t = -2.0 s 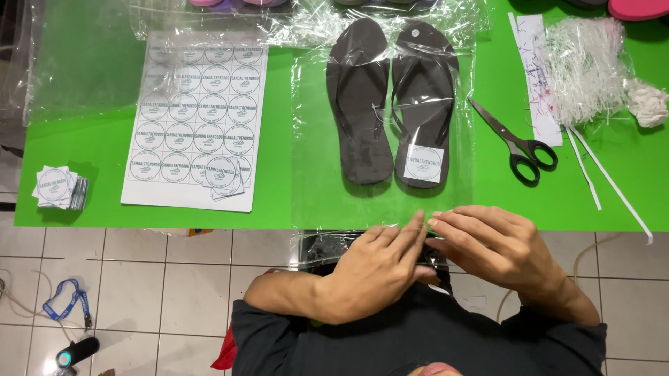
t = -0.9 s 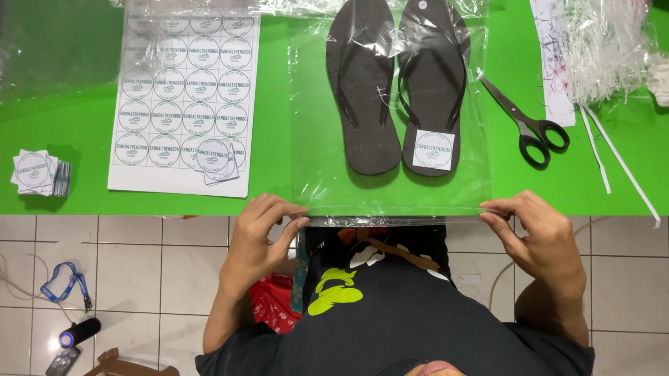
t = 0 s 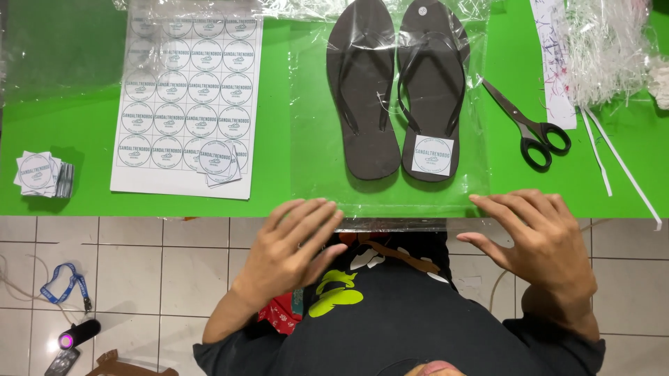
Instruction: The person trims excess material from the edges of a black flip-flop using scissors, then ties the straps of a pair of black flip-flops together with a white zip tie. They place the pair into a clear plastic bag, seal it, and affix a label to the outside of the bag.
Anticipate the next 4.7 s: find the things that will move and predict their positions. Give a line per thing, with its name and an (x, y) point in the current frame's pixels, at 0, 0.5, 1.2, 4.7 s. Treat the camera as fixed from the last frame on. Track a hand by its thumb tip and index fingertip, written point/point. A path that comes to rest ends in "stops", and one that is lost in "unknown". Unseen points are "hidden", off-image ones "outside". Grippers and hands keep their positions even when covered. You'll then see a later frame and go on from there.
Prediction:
black flip-flops in clear plastic bag: (394, 102) (399, 91) outside outside
left hand: (349, 246)/(341, 215) (352, 227)/(352, 211) (300, 131)/(298, 85) (382, 131)/(370, 66)
right hand: (463, 236)/(476, 200) (444, 224)/(437, 207) (501, 88)/(512, 71) outside

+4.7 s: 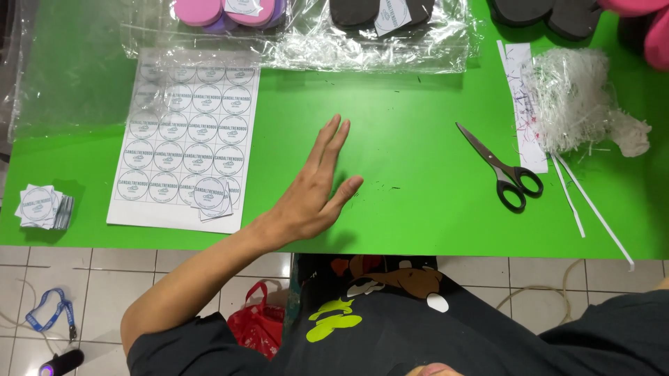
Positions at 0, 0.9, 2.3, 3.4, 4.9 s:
pair of pink-red flip-flops: (646, 15) (271, 81) (334, 114) (188, 73) (202, 73)
left hand: (360, 182)/(349, 124) (241, 97)/(296, 61) (296, 152)/(310, 126) (148, 73)/(164, 57) (169, 77)/(188, 65)
right hand: outside/(601, 27) (330, 66)/(321, 9) (316, 69)/(308, 60) (384, 152)/(401, 100) (305, 220)/(295, 164)

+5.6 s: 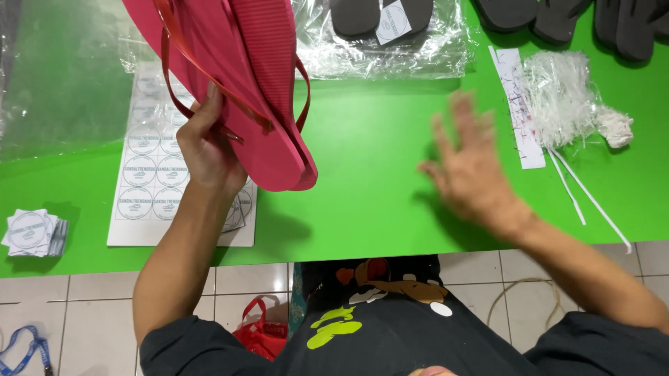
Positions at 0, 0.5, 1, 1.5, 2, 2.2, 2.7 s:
pair of pink-red flip-flops: (238, 71) (249, 80) (267, 80) (273, 82) (277, 85) (283, 88) (305, 104)
left hand: (218, 89)/(231, 72) (230, 99)/(241, 80) (252, 98)/(262, 79) (257, 100)/(266, 85) (263, 103)/(274, 86) (269, 105)/(280, 87) (288, 121)/(304, 115)
right hand: (418, 164)/(430, 107) (433, 245)/(414, 206) (428, 225)/(418, 187) (495, 150)/(531, 112) (479, 194)/(475, 151) (471, 217)/(459, 175) (523, 142)/(528, 137)

